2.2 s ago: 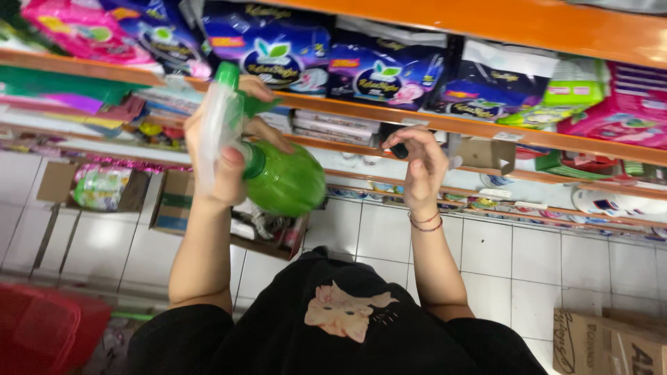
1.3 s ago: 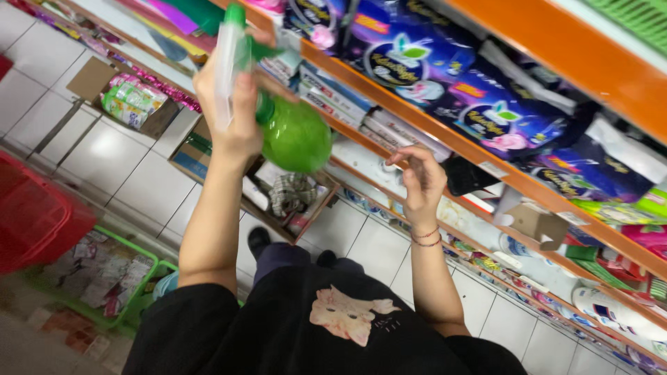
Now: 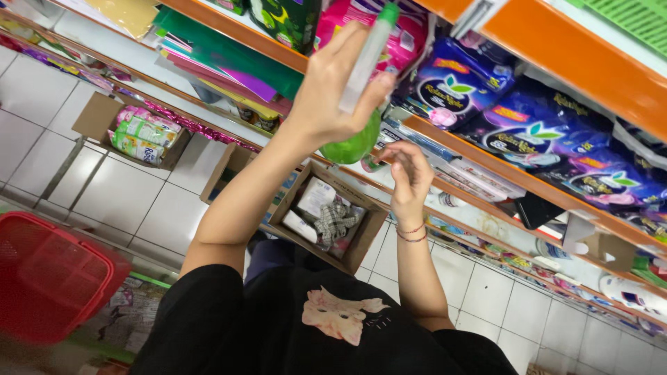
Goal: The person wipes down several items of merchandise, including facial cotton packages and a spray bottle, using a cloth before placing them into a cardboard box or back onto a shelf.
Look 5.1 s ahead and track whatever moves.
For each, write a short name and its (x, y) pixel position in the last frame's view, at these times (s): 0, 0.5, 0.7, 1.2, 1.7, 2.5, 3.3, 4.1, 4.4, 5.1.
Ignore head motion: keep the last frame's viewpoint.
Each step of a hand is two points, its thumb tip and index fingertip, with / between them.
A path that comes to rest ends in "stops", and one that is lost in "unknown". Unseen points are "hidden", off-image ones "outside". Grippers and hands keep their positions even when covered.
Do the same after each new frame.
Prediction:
green spray bottle: (354, 127) (301, 120) (278, 116) (224, 95) (310, 158) (400, 224) (387, 189) (397, 197) (397, 203) (381, 201)
left hand: (391, 77)/(381, 35) (310, 54)/(305, 28) (283, 55)/(279, 29) (182, 9)/outside (321, 119)/(329, 75) (393, 228)/(402, 225) (389, 206)/(397, 202) (408, 207)/(408, 199) (405, 218)/(408, 208) (384, 231)/(400, 213)
right hand: (393, 162)/(389, 147) (368, 151)/(365, 137) (348, 146)/(345, 132) (319, 139)/(317, 126) (358, 158)/(359, 147) (432, 246)/(432, 244) (401, 225)/(411, 223) (391, 221)/(389, 217) (385, 222)/(385, 222) (411, 228)/(418, 227)

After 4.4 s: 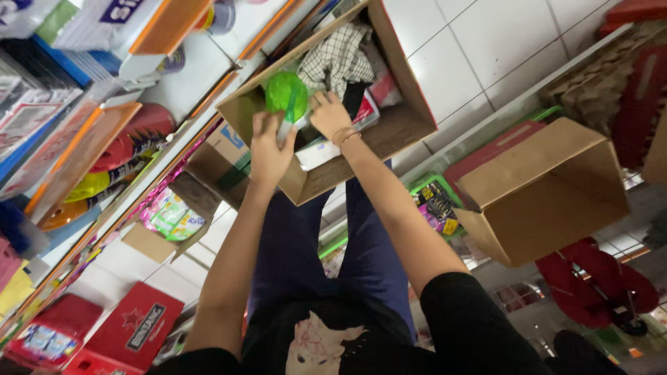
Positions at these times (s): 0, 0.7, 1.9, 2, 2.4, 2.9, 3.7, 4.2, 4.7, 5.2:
green spray bottle: (287, 98) (268, 129) (174, 206) (174, 206) (174, 206) (174, 206) (174, 206) (174, 206) hidden hidden
olive green cloth: hidden (298, 139) outside outside hidden outside outside outside outside outside
left hand: (294, 126)/(283, 111) (297, 167)/(281, 133) outside unknown
right hand: (317, 114)/(318, 111) (307, 136)/(312, 124) outside outside outside unknown

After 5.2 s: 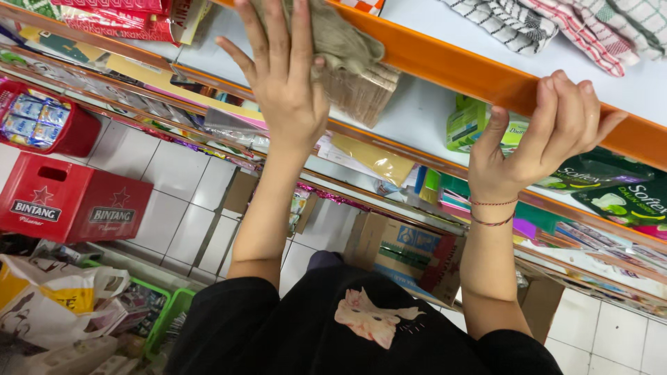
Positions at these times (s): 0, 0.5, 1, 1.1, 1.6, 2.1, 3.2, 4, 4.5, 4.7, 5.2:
olive green cloth: (328, 37) (380, 38) (413, 46) (394, 42) (247, 6) (266, 15) (546, 120) (627, 136) (613, 224) (608, 254) (505, 282)
left hand: (326, 53)/(313, 2) (346, 66)/(381, 30) (389, 76)/(424, 43) (370, 71)/(400, 37) (242, 47)/outside (284, 67)/outside (513, 148)/(554, 136) (588, 158)/(647, 146) (589, 156)/(633, 145) (571, 252)/(638, 264) (473, 264)/(498, 242)
right hand: (498, 103)/(545, 80) (499, 102)/(544, 76) (494, 91)/(531, 64) (459, 93)/(501, 54) (293, 99)/(312, 31) (302, 92)/(322, 35) (568, 237)/(599, 227) (621, 255)/(644, 247) (609, 247)/(639, 235) (601, 256)/(627, 235) (519, 283)/(527, 288)

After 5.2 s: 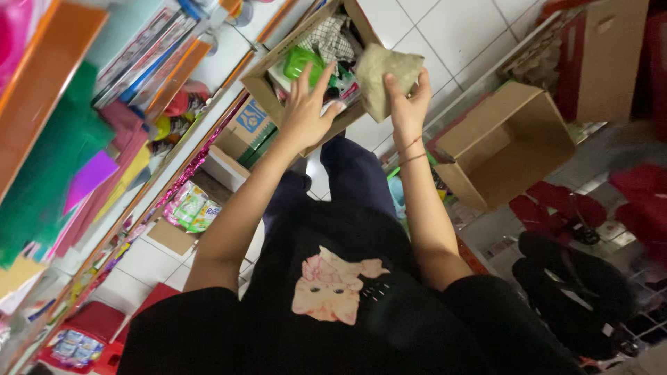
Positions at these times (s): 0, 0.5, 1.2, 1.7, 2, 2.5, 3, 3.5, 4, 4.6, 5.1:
olive green cloth: (386, 77) (363, 94) (357, 97) (342, 118) (328, 137) (288, 192) stops
black and white checkered cloth: (331, 40) (334, 43) (350, 28) (360, 67) (323, 97) outside outside outside outside outside outside
left hand: (340, 107)/(329, 61) (335, 68)/(318, 28) (340, 47)/(342, 26) (341, 83)/(331, 66) (351, 152)/(333, 103) outside (18, 33)/outside outside outside outside outside
right hand: (388, 72)/(403, 61) (365, 82)/(379, 73) (359, 91)/(370, 82) (407, 65)/(376, 50) (353, 99)/(347, 77) (253, 136)/(211, 90) (111, 46)/(88, 2) outside outside outside outside

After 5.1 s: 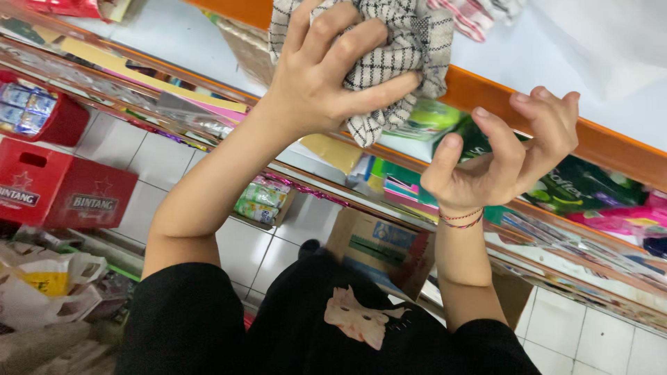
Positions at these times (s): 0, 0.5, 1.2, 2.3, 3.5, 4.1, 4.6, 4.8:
olive green cloth: (484, 291) (484, 291) (484, 291) (484, 291) (484, 291) (484, 291) (505, 297) (493, 292)
black and white checkered cloth: (375, 57) (340, 32) outside outside (453, 266) (480, 333) (487, 328) (488, 330)
left hand: (375, 95)/(410, 78) (334, 81)/(330, 87) outside outside (423, 293)/(434, 244) (426, 325)/(436, 313) (434, 277)/(454, 281) (438, 283)/(444, 284)
right hand: (457, 132)/(477, 116) (369, 103)/(385, 86) (288, 69)/(293, 2) (290, 70)/(299, 6) (436, 276)/(471, 229) (479, 330)/(500, 335) (492, 329)/(502, 339) (491, 331)/(501, 341)

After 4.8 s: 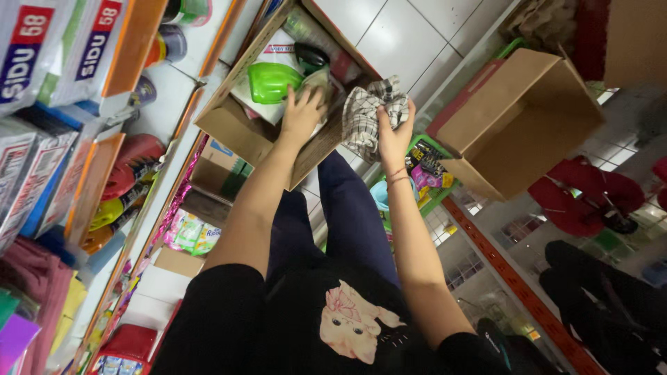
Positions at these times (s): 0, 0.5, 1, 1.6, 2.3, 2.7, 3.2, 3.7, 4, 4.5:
olive green cloth: (318, 92) (290, 131) (294, 145) (294, 145) (294, 145) (294, 145) (278, 136) (234, 153) (329, 264) (235, 373)
black and white checkered cloth: (372, 115) (377, 99) (359, 88) (347, 95) (351, 72) (350, 75) hidden hidden hidden hidden
Texco packaged white undershirt: (273, 60) (273, 60) (273, 60) (278, 60) (284, 61) (264, 91) (366, 76) (372, 120) (326, 185) (351, 323)
left hand: (320, 115)/(325, 104) (299, 158)/(310, 126) (298, 81)/(296, 77) (294, 48)/(291, 36) (287, 68)/(287, 64) (298, 104)/(292, 104) (290, 155)/(280, 122) (249, 156)/(225, 136) (332, 282)/(330, 261) (260, 319)/(213, 335)
right hand: (380, 104)/(403, 90) (380, 98)/(407, 78) (354, 104)/(378, 72) (336, 118)/(337, 74) (329, 103)/(339, 66) (304, 108)/(300, 72) (375, 97)/(391, 86) (429, 137)/(418, 131) (368, 225)/(360, 207) (420, 354)/(383, 277)

